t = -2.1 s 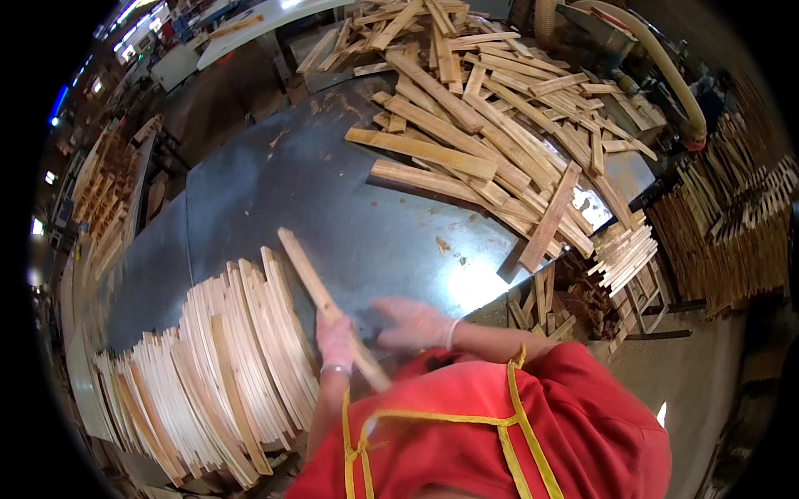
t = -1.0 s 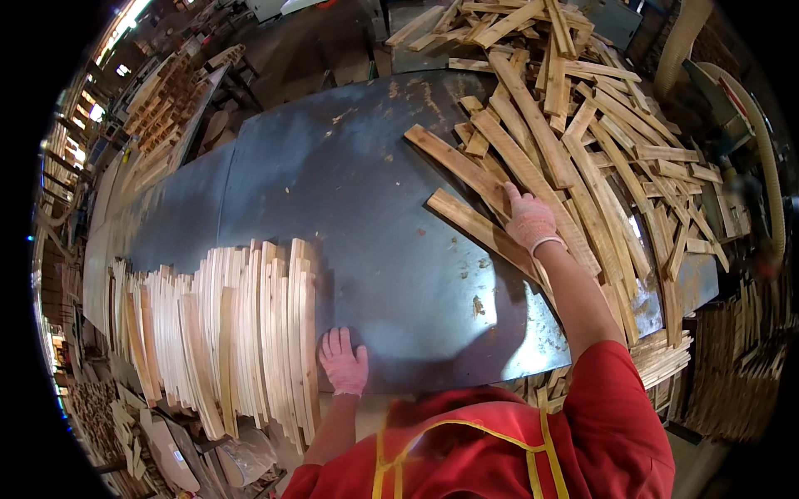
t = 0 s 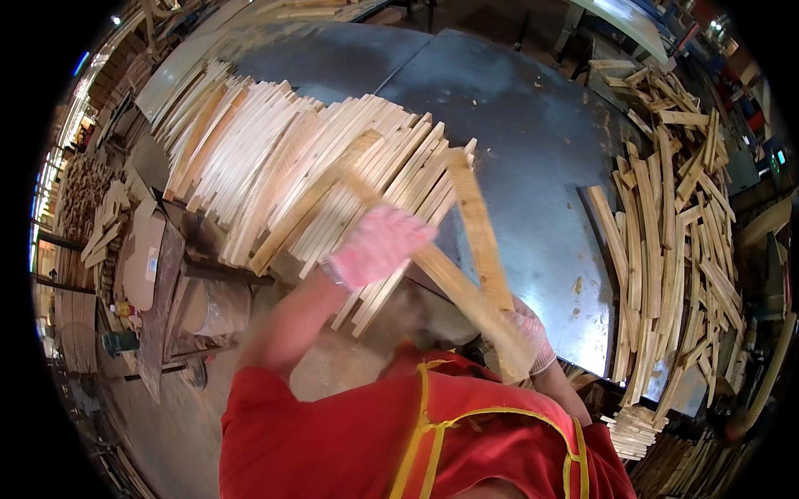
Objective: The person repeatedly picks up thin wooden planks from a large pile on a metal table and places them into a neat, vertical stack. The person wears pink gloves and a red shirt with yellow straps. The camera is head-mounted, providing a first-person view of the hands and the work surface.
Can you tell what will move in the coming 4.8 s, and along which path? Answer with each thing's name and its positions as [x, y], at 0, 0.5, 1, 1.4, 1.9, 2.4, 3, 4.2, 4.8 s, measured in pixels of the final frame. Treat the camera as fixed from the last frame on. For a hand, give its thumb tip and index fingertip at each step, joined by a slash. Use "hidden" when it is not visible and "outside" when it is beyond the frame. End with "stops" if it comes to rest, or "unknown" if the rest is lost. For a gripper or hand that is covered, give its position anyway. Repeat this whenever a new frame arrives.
tan wooden plank: [484, 256] [409, 219] [432, 232] [432, 232] [432, 232] [432, 232] hidden hidden hidden
yellowish wooden plank: [431, 259] [437, 231] hidden hidden hidden hidden hidden hidden hidden
light wooden plank: hidden hidden [640, 152] [606, 207] [545, 233] [447, 237] [419, 233] hidden hidden
tan wooden plank: hidden hidden hidden hidden [627, 242] [630, 236] [612, 291] [467, 230] [467, 230]
brownish wooden plank: [612, 240] [612, 240] [612, 240] [612, 240] [612, 240] [612, 240] [612, 240] [595, 242] [526, 253]
left hand: [411, 244]/[428, 231] [403, 230]/[404, 224] [470, 258]/[457, 230] [459, 269]/[454, 241] [477, 258]/[463, 227] [433, 272]/[435, 235] [410, 266]/[410, 235] [426, 276]/[430, 244] [448, 272]/[444, 238]
right hand: [510, 308]/[495, 291] [408, 299]/[400, 280] [620, 207]/[618, 193] [622, 240]/[639, 212] [534, 262]/[544, 245] [600, 265]/[618, 252] [612, 367]/[631, 350] [602, 312]/[621, 287] [474, 310]/[495, 290]

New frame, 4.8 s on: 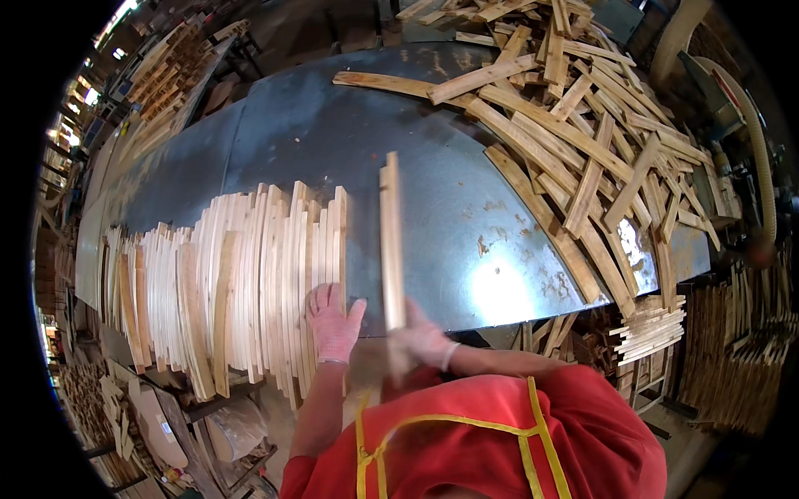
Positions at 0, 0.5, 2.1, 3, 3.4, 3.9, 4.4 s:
brownish wooden plank: [393, 262] [352, 266] hidden hidden hidden hidden hidden
light wooden plank: [524, 143] [521, 141] [364, 266] hidden hidden hidden hidden
golden wooden plank: hidden hidden [501, 147] [497, 155] [481, 167] [500, 156] [425, 235]
reddish wooden plank: hidden hidden hidden hidden hidden [303, 293] [297, 256]
left hand: [357, 309]/[333, 284] [356, 311]/[340, 282] [374, 311]/[358, 280] [378, 317]/[364, 293] [333, 403]/[337, 398] [324, 400]/[322, 382] [311, 333]/[300, 319]
right hand: [392, 333]/[408, 299] [536, 146]/[548, 132] [460, 197]/[469, 188] [487, 151]/[503, 154] [400, 289]/[405, 256] [495, 165]/[484, 132] [427, 189]/[437, 189]

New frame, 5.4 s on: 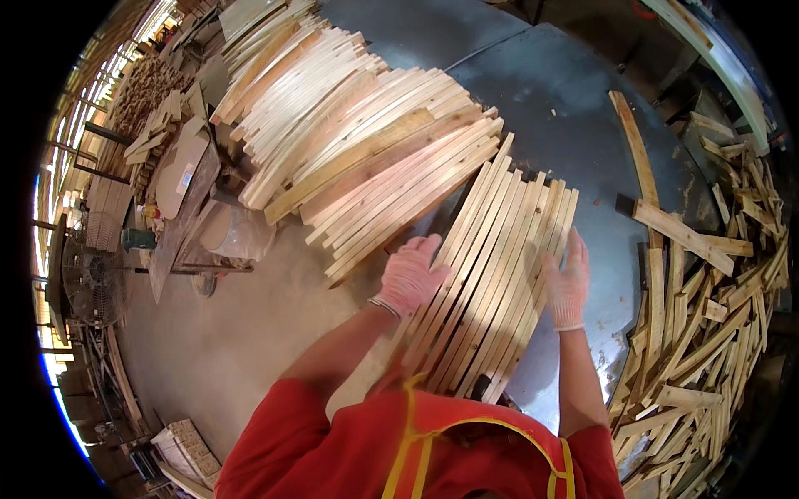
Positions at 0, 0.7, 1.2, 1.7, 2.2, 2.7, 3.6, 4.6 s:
pinkish wooden plank: hidden [499, 226] [324, 132] [318, 149] stops
bundle of pale wooden planks: [489, 284] [509, 281] [514, 280] [500, 273] [497, 283] [498, 293] [490, 289] [511, 287]
long yellowish wooden plank: [464, 237] [464, 237] [464, 237] [462, 231] [480, 234] [474, 241] [427, 249] [391, 166]
left hand: [445, 268]/[433, 239] [497, 246]/[491, 212] [327, 131]/[333, 112] [484, 250]/[461, 223] [468, 263]/[460, 251] [471, 280]/[462, 258] [446, 278]/[449, 267] [367, 185]/[358, 164]
right hand: [546, 255]/[574, 229] [583, 209]/[602, 184] [551, 315]/[575, 310] [533, 287]/[555, 282] [535, 297]/[547, 283] [490, 282]/[503, 263] [497, 330]/[492, 288] [523, 319]/[556, 304]

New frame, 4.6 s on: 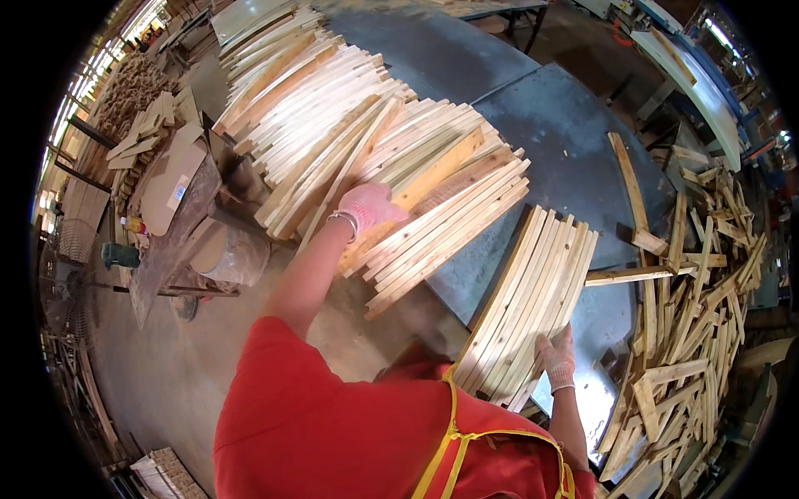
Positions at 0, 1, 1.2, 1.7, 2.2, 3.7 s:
bundle of pale wooden planks: [527, 309] [531, 304] [530, 300] [672, 218] [498, 291] [489, 262]
long yellowish wooden plank: [412, 197] [391, 200] stops
left hand: [402, 218]/[386, 195] [493, 285]/[474, 259] [522, 299]/[497, 271] [611, 257]/[595, 177] [444, 270]/[465, 253] [444, 351]/[453, 330]
right hand: [540, 336]/[565, 320] [556, 314]/[565, 309] [553, 303]/[564, 299] [669, 272]/[683, 250] [512, 327]/[539, 303] [496, 299]/[500, 301]

